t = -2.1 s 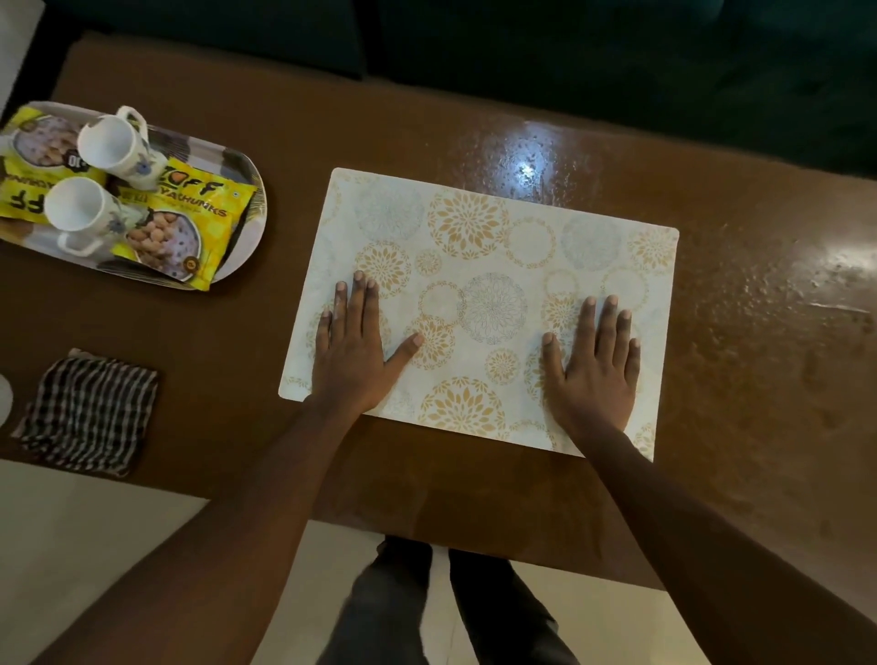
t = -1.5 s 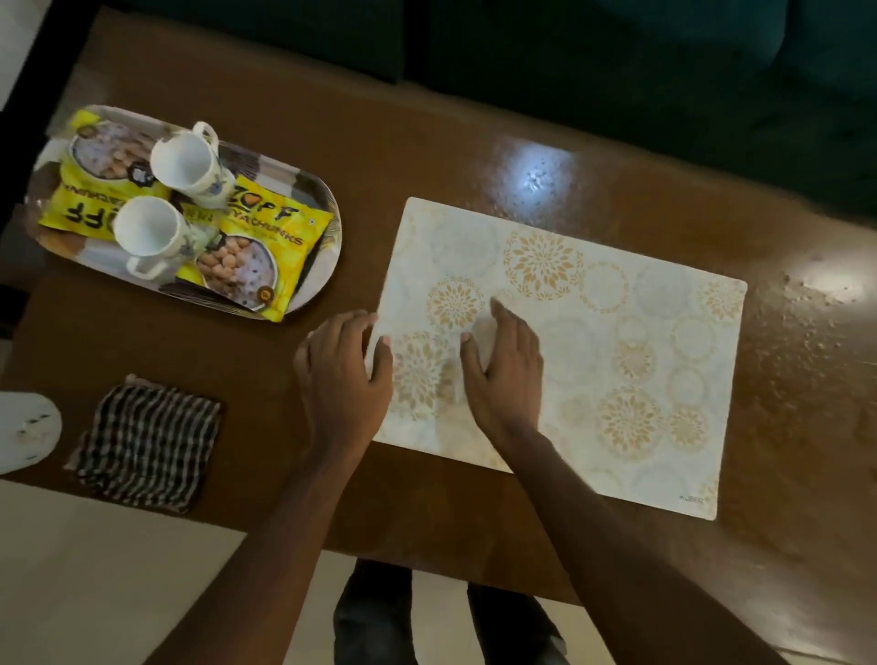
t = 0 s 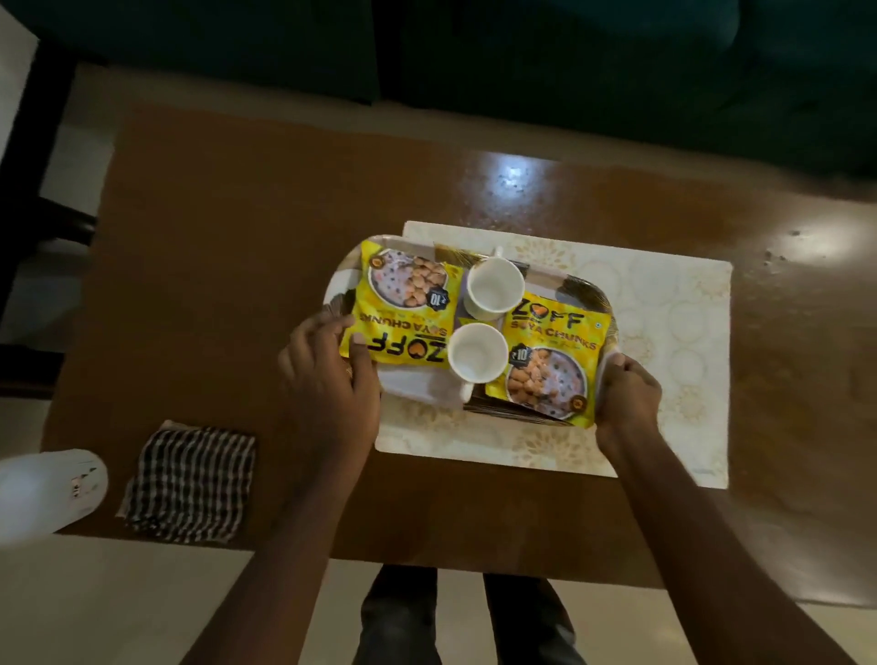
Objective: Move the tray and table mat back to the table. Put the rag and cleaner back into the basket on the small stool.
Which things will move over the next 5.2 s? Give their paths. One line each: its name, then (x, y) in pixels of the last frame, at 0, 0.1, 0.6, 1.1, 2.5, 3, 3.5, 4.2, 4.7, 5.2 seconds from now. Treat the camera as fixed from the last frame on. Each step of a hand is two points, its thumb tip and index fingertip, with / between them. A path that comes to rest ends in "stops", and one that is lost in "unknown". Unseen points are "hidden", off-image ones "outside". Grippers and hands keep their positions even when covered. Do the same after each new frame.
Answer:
serving tray with two cups and yellow packets: (471, 330) (513, 344) (574, 357) (568, 356) (583, 336) stops
left hand: (355, 339)/(350, 321) (391, 338)/(382, 319) (456, 337)/(441, 310) (455, 335)/(444, 307) (506, 390)/(486, 349) (300, 606)/(238, 509) outside unknown
right hand: (614, 360)/(602, 367) (655, 372)/(641, 374) (720, 363)/(700, 362) (722, 366)/(709, 362) (699, 356)/(689, 336) (492, 488)/(477, 426) outside outside outside outside

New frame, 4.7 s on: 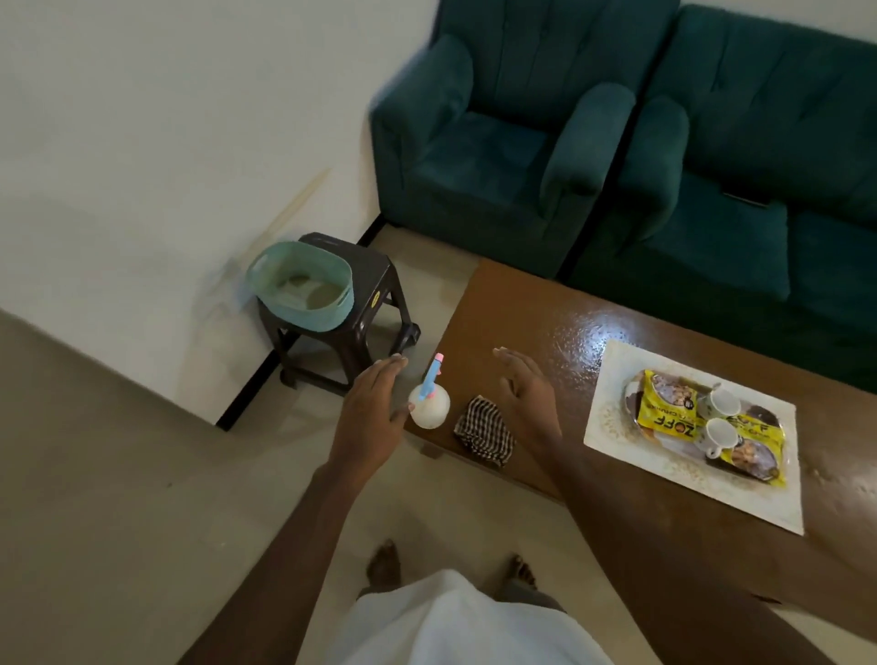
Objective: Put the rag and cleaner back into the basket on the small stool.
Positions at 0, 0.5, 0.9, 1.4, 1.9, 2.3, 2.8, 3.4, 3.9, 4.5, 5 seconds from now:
white spray bottle with blue and pink nozzle: (429, 398) (429, 398) (429, 398) (433, 394) (432, 397) (429, 397) (414, 401) (370, 379) (287, 345) (217, 297) (224, 232)
black and white checkered rag: (485, 429) (485, 429) (485, 429) (482, 421) (484, 447) (496, 440) (476, 413) (438, 341) (365, 312) (293, 282) (297, 240)
left hand: (411, 406)/(403, 358) (429, 410)/(413, 361) (440, 418)/(420, 371) (445, 405)/(438, 369) (447, 402)/(437, 374) (443, 400)/(433, 378) (426, 394)/(414, 376) (386, 372)/(375, 355) (299, 332)/(280, 312) (228, 282)/(210, 263) (232, 216)/(225, 195)
right hand: (506, 378)/(497, 352) (482, 394)/(483, 375) (480, 434)/(491, 412) (467, 425)/(483, 398) (472, 470)/(466, 434) (473, 440)/(483, 419) (482, 396)/(468, 398) (444, 362)/(431, 326) (377, 334)/(353, 297) (295, 293)/(284, 265) (299, 253)/(287, 223)

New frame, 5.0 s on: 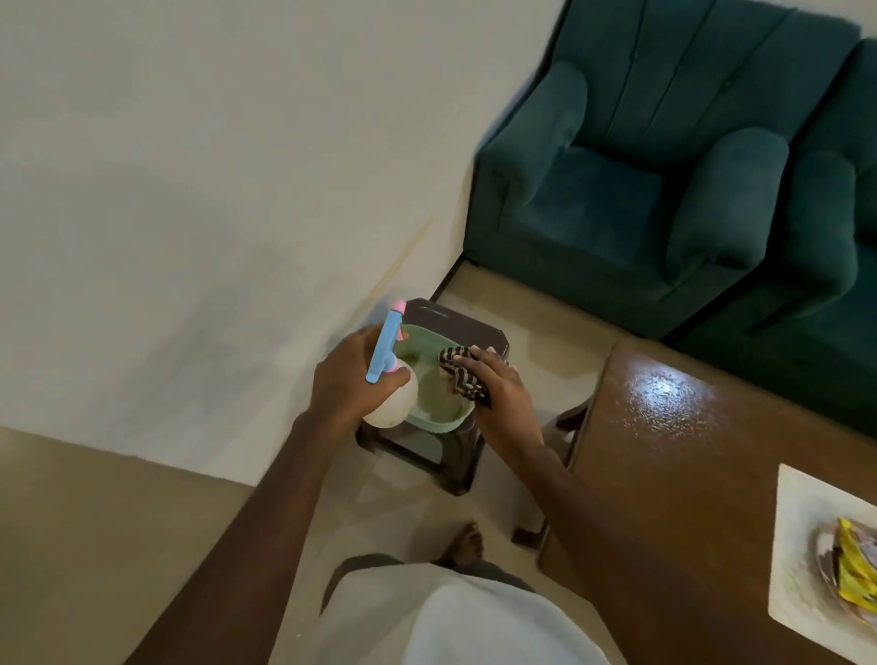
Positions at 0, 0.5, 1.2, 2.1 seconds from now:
white spray bottle with blue and pink nozzle: (389, 376) (397, 330) (402, 337) (398, 356)
black and white checkered rag: (463, 373) (456, 352) (432, 367) (427, 378)
left hand: (408, 366)/(398, 335) (415, 322)/(404, 301) (413, 343)/(408, 317) (397, 370)/(401, 340)
right hand: (472, 398)/(460, 360) (460, 373)/(451, 338) (426, 380)/(433, 358) (441, 377)/(440, 372)

